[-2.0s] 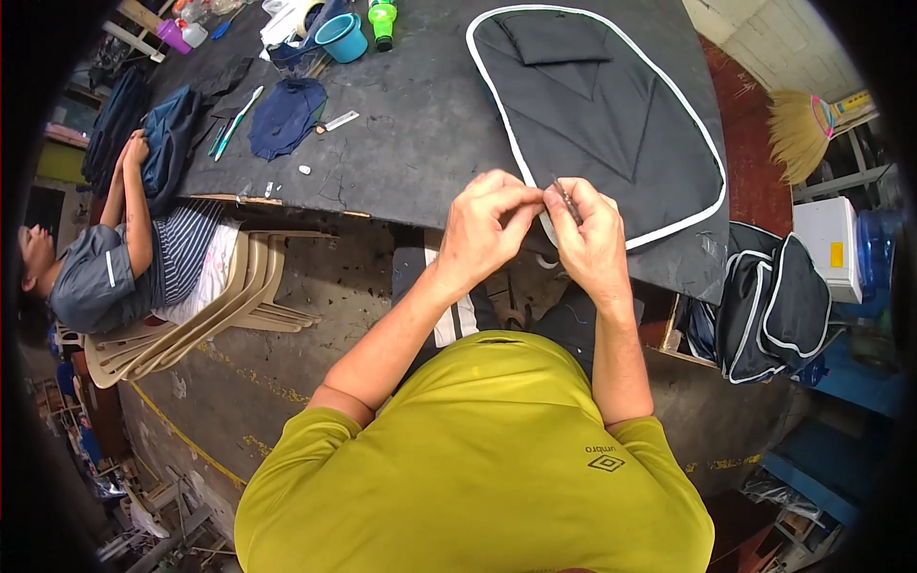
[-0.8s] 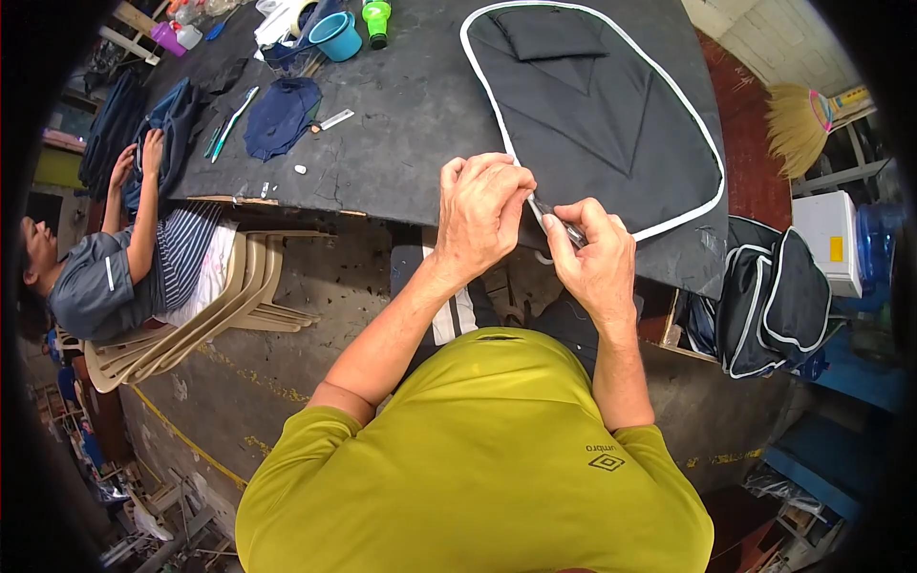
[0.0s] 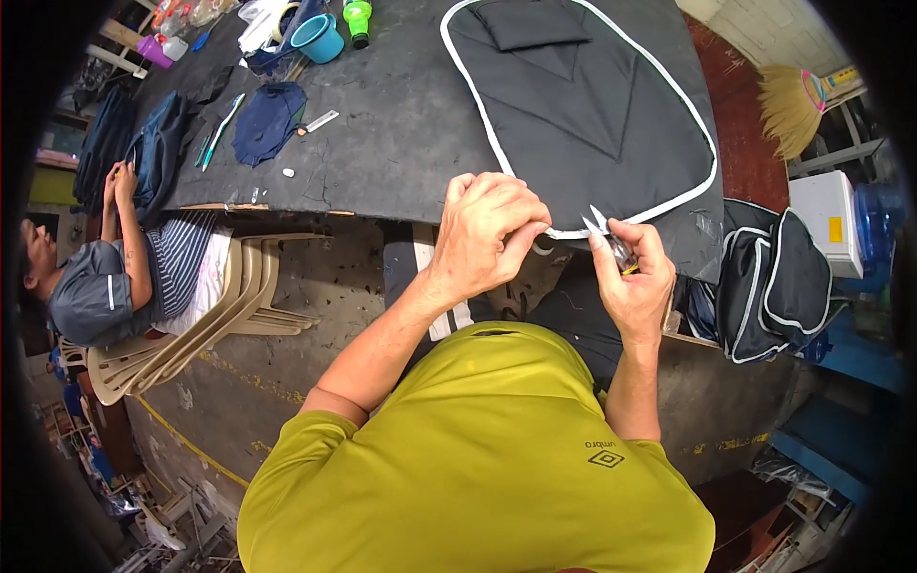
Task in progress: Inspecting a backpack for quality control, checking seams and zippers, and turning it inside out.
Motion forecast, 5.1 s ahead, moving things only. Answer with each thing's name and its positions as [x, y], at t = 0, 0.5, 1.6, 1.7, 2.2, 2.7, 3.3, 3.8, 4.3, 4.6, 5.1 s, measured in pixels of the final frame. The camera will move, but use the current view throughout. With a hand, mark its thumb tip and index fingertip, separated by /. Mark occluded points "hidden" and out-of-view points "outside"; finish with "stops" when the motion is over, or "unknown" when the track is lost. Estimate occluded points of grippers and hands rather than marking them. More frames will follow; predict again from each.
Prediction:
small dark thread snips: [613, 244] [591, 259] [597, 250] [599, 248] [594, 250] [604, 248] [602, 252] [602, 259] [596, 259] [585, 260] [583, 260]
left hand: [537, 226]/[538, 222] [547, 218]/[550, 214] [551, 242]/[552, 226] [551, 240]/[552, 227] [558, 227]/[553, 225] [564, 239]/[564, 225] [565, 223]/[560, 223] stops
right hand: [597, 234]/[612, 224] [578, 251]/[591, 249] [572, 235]/[569, 242] [571, 234]/[568, 241] [572, 239]/[569, 238] [578, 235]/[574, 238] [582, 238]/[585, 236] [583, 251]/[604, 244] [582, 253]/[598, 250] [572, 255]/[588, 252] [571, 253]/[586, 251]

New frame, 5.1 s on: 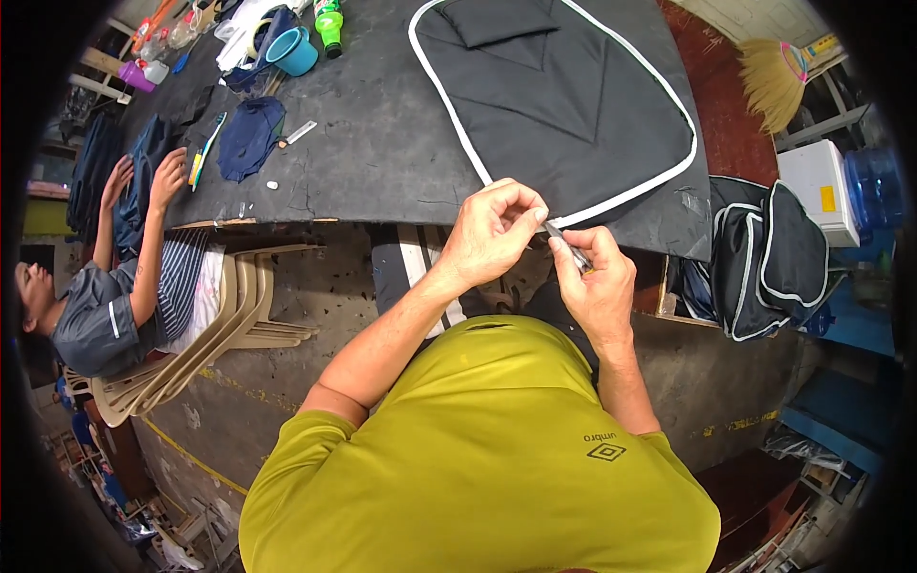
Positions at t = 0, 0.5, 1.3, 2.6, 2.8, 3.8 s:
small dark thread snips: [567, 248] [603, 252] [610, 242] [614, 238] [628, 233] [630, 236]
left hand: [540, 212]/[536, 214] [547, 217]/[549, 208] [550, 218]/[555, 205] [557, 214]/[557, 206] [550, 246]/[540, 236] [541, 166]/[544, 170]
right hand: [555, 241]/[570, 238] [587, 245]/[602, 241] [591, 235]/[612, 214] [600, 225]/[607, 222] [610, 218]/[608, 231] [609, 211]/[606, 210]

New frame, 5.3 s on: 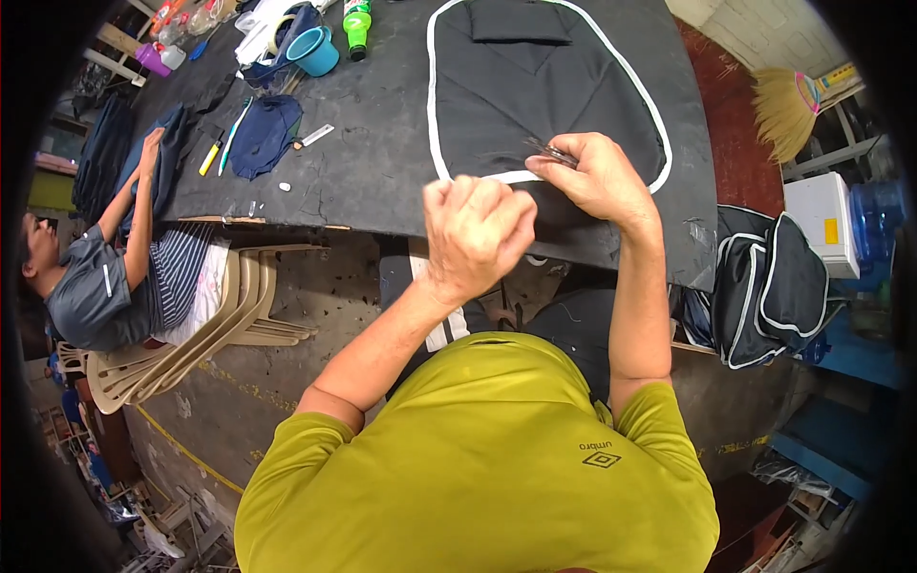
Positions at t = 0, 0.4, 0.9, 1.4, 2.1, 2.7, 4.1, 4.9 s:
black inside-out backpack with white seam binding: [542, 103] [528, 102] [526, 108] [527, 109] [526, 111] [556, 114] [572, 125] [568, 126]
small dark thread snips: [556, 156] [547, 162] [556, 186] [511, 211] [557, 217] [606, 241] [648, 201] [641, 203]
left hand: [521, 211]/[523, 207] [522, 210]/[498, 199] [489, 218]/[483, 219] [488, 221]/[483, 216] [414, 182]/[415, 193] [436, 137]/[430, 166] [585, 241]/[588, 171] [588, 238]/[595, 195]
right hand: [533, 163]/[555, 169] [519, 166]/[539, 183] [532, 192]/[544, 163] [524, 217]/[523, 198] [556, 216]/[553, 200] [604, 238]/[608, 232] [623, 191]/[615, 202] [611, 194]/[602, 197]

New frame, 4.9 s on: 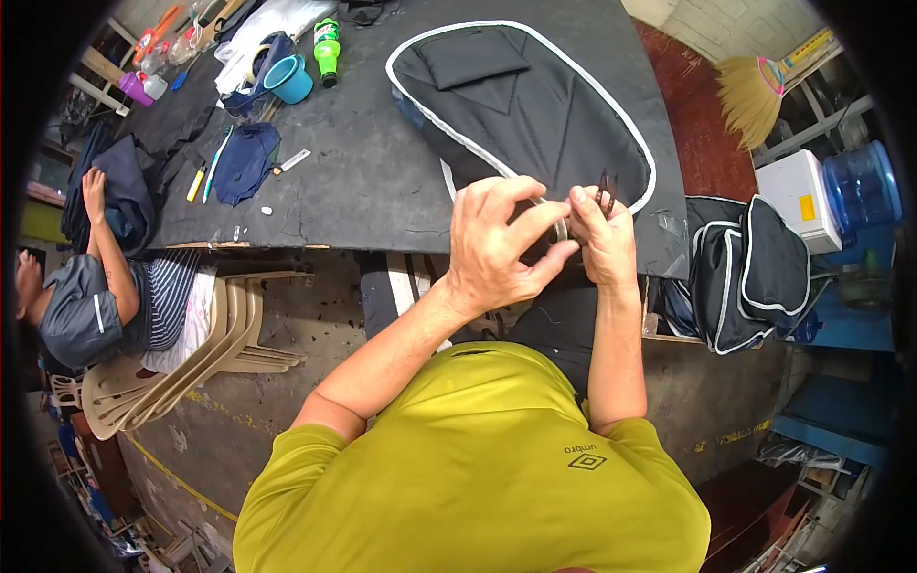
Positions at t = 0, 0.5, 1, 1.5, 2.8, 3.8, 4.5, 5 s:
small dark thread snips: [605, 198] [588, 208] [576, 191] [560, 197] [541, 243] [542, 233] [572, 208] [565, 219]
left hand: [554, 236]/[556, 192] [529, 199]/[537, 184] [516, 210]/[524, 199] [495, 224]/[498, 220] [499, 242]/[501, 236] [495, 231]/[495, 226] [525, 229]/[520, 209] [522, 237]/[521, 226]
right hand: [575, 193]/[566, 197] [557, 204]/[551, 207] [545, 194]/[537, 200] [537, 206]/[542, 179] [526, 244]/[544, 227] [523, 224]/[525, 221] [544, 201]/[537, 197] [544, 216]/[543, 216]

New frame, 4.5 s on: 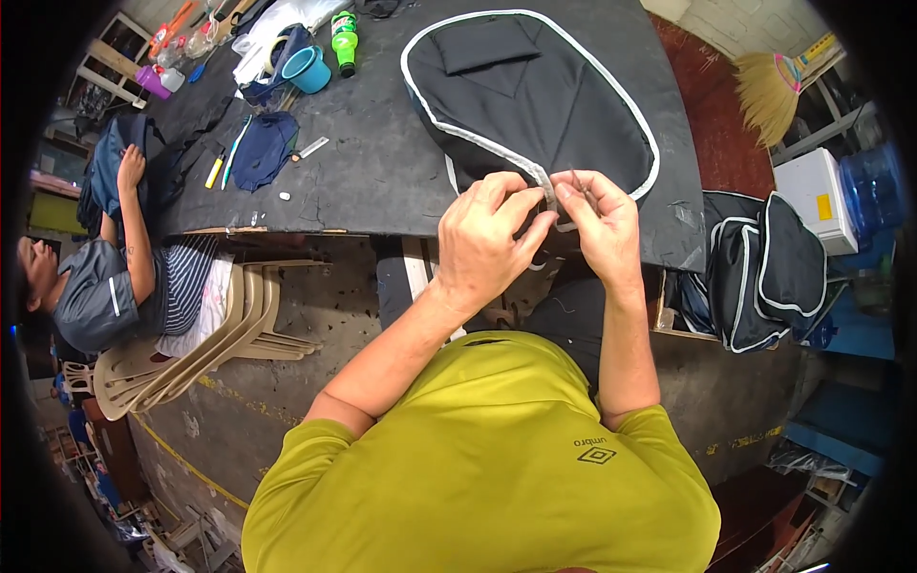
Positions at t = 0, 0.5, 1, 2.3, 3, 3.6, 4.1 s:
black inside-out backpack with white seam binding: [534, 117] [536, 120] [534, 121] [527, 109] [481, 141] [474, 145] [511, 155]
small dark thread snips: [586, 195] [580, 206] [566, 220] [583, 184] [666, 165] [626, 140] [683, 153]
left hand: [540, 215]/[534, 194] [536, 222]/[535, 210] [535, 224]/[532, 215] [478, 268]/[468, 278] [348, 143]/[367, 128] [365, 155]/[349, 142] [362, 164]/[336, 142]
right hand: [558, 187]/[551, 183] [559, 202]/[558, 203] [564, 228]/[577, 211] [547, 171]/[567, 176] [654, 154]/[647, 155] [593, 126]/[622, 162] [646, 147]/[664, 163]

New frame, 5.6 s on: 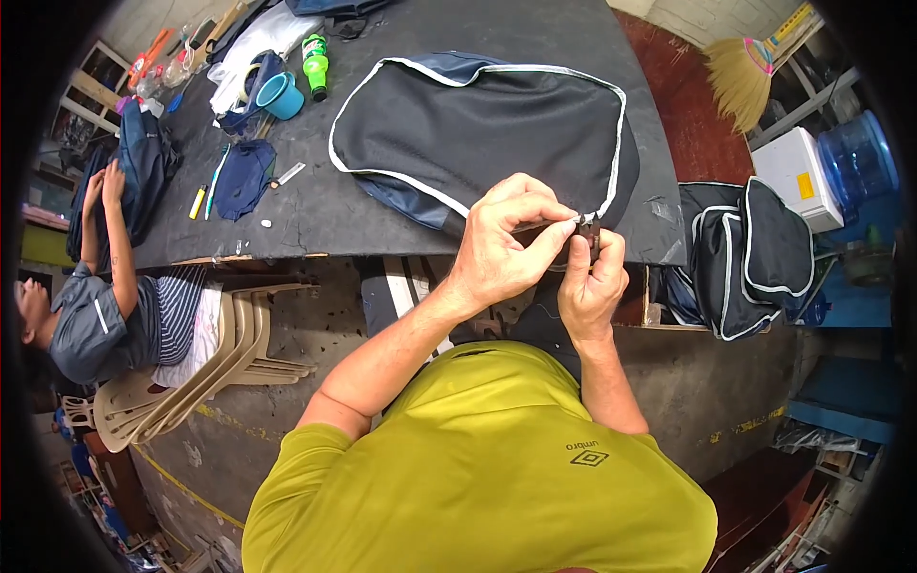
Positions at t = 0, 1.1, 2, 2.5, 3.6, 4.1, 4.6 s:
black inside-out backpack with white seam binding: [484, 148] [499, 152] [490, 134] [505, 127] [490, 123] stops
small dark thread snips: [592, 239] [640, 224] [596, 199] [607, 202] [508, 241] [618, 193] [628, 199]
left hand: [562, 225]/[570, 216] [414, 65]/[421, 54] [367, 156]/[378, 161] [457, 231]/[460, 219] [438, 202]/[438, 211] [218, 210]/[244, 231] [440, 136]/[403, 118]
right hand: [574, 234]/[582, 235] [599, 219]/[621, 238] [559, 210]/[580, 211] [573, 202]/[593, 208] [490, 234]/[509, 233] [599, 175]/[611, 176] [618, 191]/[634, 190]

